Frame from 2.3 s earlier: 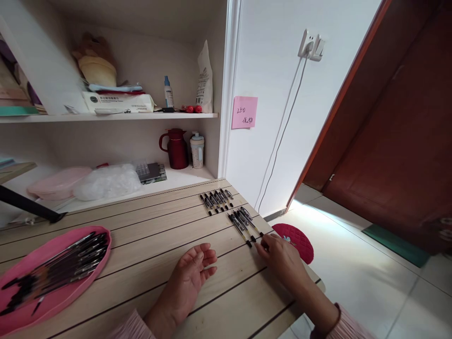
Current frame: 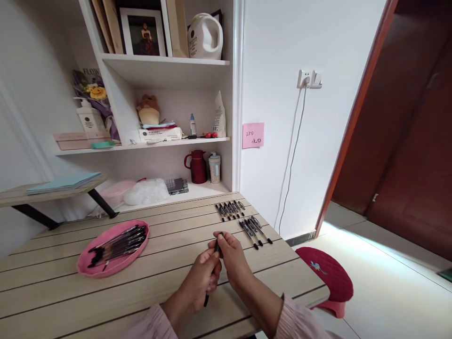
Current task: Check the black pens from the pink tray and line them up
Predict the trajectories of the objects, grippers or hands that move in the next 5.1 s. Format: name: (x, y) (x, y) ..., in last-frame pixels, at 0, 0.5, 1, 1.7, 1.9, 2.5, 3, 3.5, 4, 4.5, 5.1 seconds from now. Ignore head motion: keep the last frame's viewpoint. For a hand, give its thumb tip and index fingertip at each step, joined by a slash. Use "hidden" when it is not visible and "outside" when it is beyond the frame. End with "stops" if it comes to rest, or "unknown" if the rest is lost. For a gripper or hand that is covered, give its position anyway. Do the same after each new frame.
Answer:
black pen: (213, 268) (215, 257) (208, 259) stops
clear and black pen cap: (220, 240) (224, 233) (244, 227) (239, 230) (239, 229) (234, 234) (237, 227) stops
left hand: (222, 251)/(223, 259) (221, 242)/(225, 249) (213, 240)/(219, 244) (214, 244)/(222, 248) (214, 244)/(222, 248) (214, 244)/(222, 248) (214, 243)/(222, 249) (214, 244)/(222, 250) (214, 244)/(222, 250) (215, 242)/(218, 253) (215, 241)/(216, 251)
right hand: (218, 232)/(214, 235) (227, 223)/(224, 224) (249, 229)/(249, 229) (242, 234)/(244, 236) (239, 232)/(244, 236) (237, 236)/(238, 237) (239, 229)/(241, 232) (239, 231)/(243, 232) (243, 230)/(246, 232) (213, 231)/(217, 242) (212, 231)/(216, 242)

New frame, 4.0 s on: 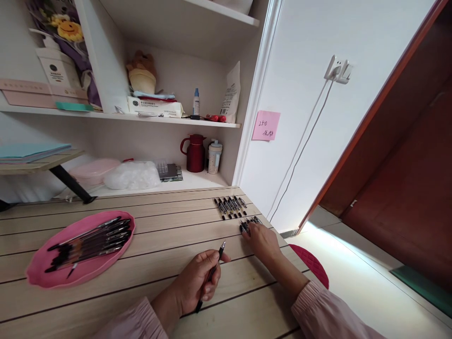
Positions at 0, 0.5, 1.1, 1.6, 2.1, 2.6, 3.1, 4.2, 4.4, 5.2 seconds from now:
black pen: (210, 276) (211, 278) (211, 277) (211, 276) (210, 276) (210, 276) (211, 273) (198, 261) stops
left hand: (219, 253)/(228, 260) (220, 251)/(222, 263) (220, 249)/(221, 261) (219, 247)/(218, 260) (220, 248)/(218, 260) (220, 249)/(217, 260) (219, 251)/(220, 262) (202, 239)/(206, 245) stops
right hand: (247, 233)/(250, 234) (219, 237)/(222, 249) (218, 238)/(221, 250) (220, 236)/(216, 243) (220, 236)/(215, 242) (218, 237)/(218, 245) (228, 225)/(225, 225) (222, 245)/(216, 241) (220, 245)/(216, 243) (235, 253)/(233, 255)

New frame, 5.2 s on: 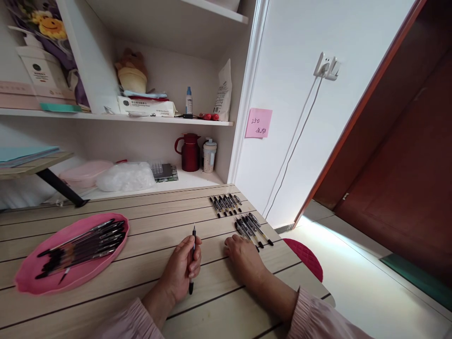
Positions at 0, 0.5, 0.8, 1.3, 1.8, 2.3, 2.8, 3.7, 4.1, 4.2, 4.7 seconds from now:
black pen: (192, 260) (193, 260) (193, 260) (193, 260) (206, 259) (234, 231) (238, 233) (236, 234) (239, 234) (239, 234) (241, 238)
left hand: (196, 239)/(200, 244) (197, 239)/(201, 244) (198, 240)/(201, 245) (198, 239)/(201, 244) (206, 246)/(205, 243) (206, 245)/(209, 239) (207, 245)/(212, 242) stops
right hand: (230, 250)/(228, 252) (245, 247)/(244, 254) (250, 241)/(248, 238) (246, 238)/(245, 239) (218, 284)/(219, 286) (245, 247)/(243, 248) (248, 247)/(247, 247) (245, 245)/(247, 249) (247, 245)/(250, 249) (247, 245)/(250, 249) (268, 234)/(269, 244)

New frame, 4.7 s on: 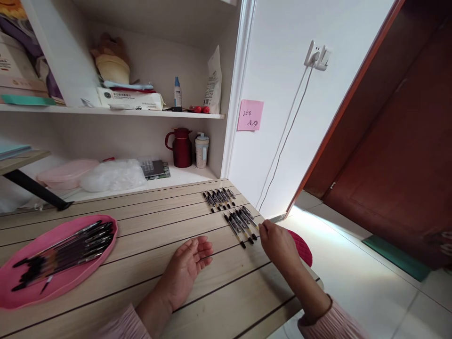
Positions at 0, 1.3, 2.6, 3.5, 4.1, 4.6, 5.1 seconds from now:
black pen: hidden hidden (205, 272) (199, 276) stops
clear and black pen cap: hidden hidden (214, 234) (225, 226) stops
right hand: (261, 227)/(262, 236) (245, 264)/(249, 277) (210, 232)/(206, 242) (229, 233)/(228, 225) (235, 226)/(236, 231) (208, 238)/(213, 247) (208, 236)/(209, 245)

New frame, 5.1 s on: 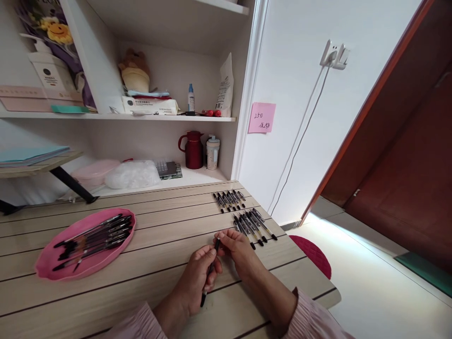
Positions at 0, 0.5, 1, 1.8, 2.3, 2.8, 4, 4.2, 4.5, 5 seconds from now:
black pen: (210, 271) (210, 271) (210, 271) (209, 270) (209, 269) (209, 269) (236, 236) (237, 235) (239, 234) (236, 230)
left hand: (219, 250)/(220, 258) (220, 249)/(220, 257) (220, 250)/(221, 257) (217, 250)/(221, 253) (217, 249)/(221, 253) (216, 249)/(221, 253) (213, 243)/(216, 240) (214, 244)/(217, 240) stops
right hand: (218, 232)/(219, 241) (218, 232)/(218, 243) (219, 232)/(219, 240) (244, 248)/(242, 251) (247, 243)/(247, 247) (243, 237)/(245, 241) (249, 250)/(246, 252) (247, 248)/(245, 249) (247, 246)/(245, 246) (245, 244)/(245, 243)

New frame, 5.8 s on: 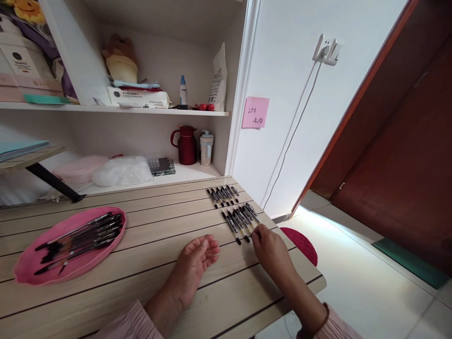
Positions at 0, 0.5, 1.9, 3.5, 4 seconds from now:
black pen: hidden hidden (87, 231) (183, 254) (184, 254)
clear and black pen cap: hidden hidden hidden (213, 185) (205, 197)
left hand: (208, 240)/(212, 238) (193, 231)/(195, 227) (93, 233)/(81, 241) (190, 245)/(193, 234) (188, 244)/(194, 235)
right hand: (256, 235)/(255, 240) (256, 249)/(255, 253) (214, 264)/(214, 276) (212, 190)/(211, 192) (203, 196)/(206, 192)

